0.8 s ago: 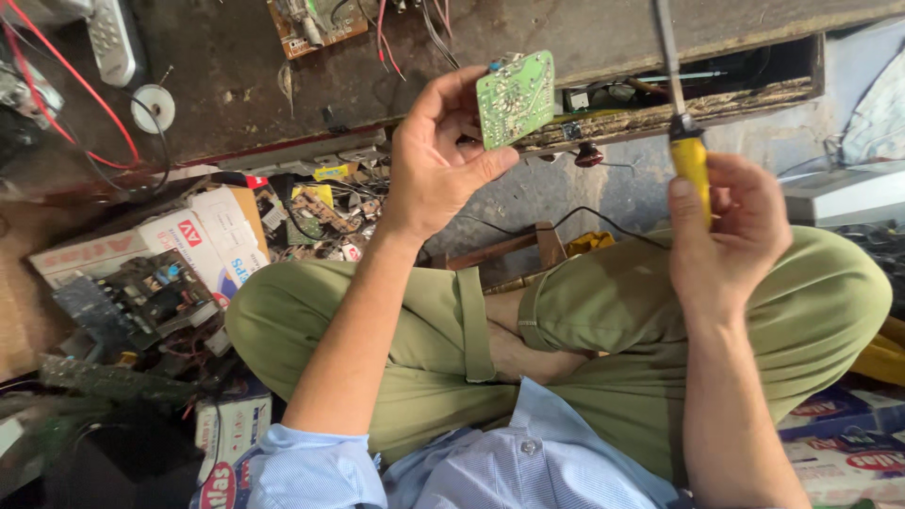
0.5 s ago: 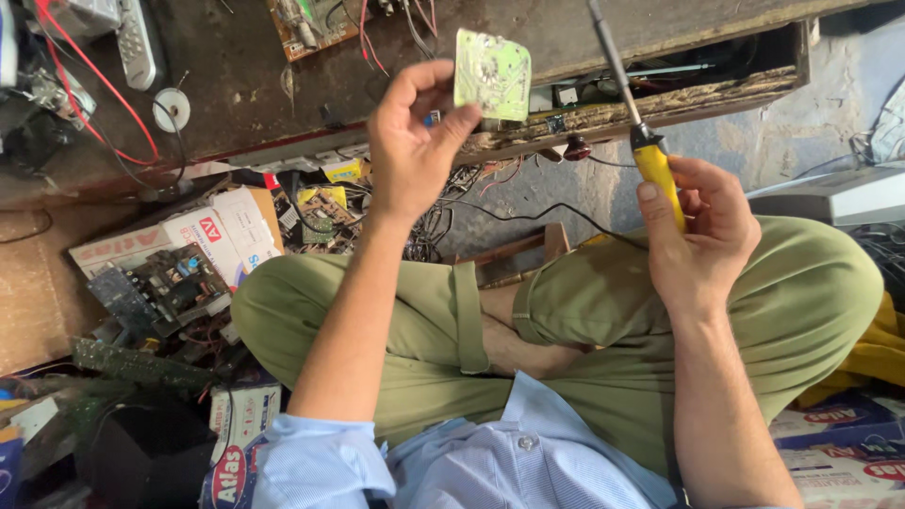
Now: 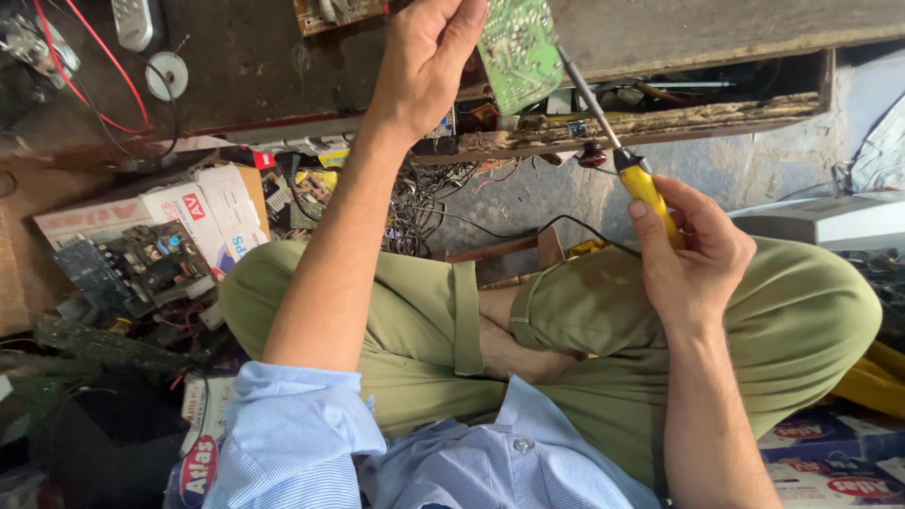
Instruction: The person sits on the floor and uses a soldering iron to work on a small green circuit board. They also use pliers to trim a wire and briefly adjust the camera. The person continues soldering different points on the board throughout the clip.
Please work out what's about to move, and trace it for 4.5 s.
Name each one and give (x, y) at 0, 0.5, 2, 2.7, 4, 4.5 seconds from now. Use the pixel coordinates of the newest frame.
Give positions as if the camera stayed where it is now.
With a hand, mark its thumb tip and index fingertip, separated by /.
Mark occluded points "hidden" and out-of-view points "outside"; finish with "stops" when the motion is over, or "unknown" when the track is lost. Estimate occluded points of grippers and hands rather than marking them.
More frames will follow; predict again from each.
small green circuit board: (519, 54) (510, 36) (513, 53) (511, 57) (503, 61) (503, 65)
yellow-handled soldering iron: (628, 165) (624, 164) (592, 166) (645, 163) (649, 160) (590, 173)
left hand: (480, 3)/(482, 22) (467, 3)/outside (468, 12)/(474, 42) (465, 21)/(469, 48) (465, 28)/(471, 47) (463, 26)/(457, 67)
right hand: (641, 202)/(662, 181) (634, 209)/(656, 185) (601, 213)/(617, 191) (656, 208)/(680, 183) (662, 206)/(681, 182) (597, 218)/(613, 193)

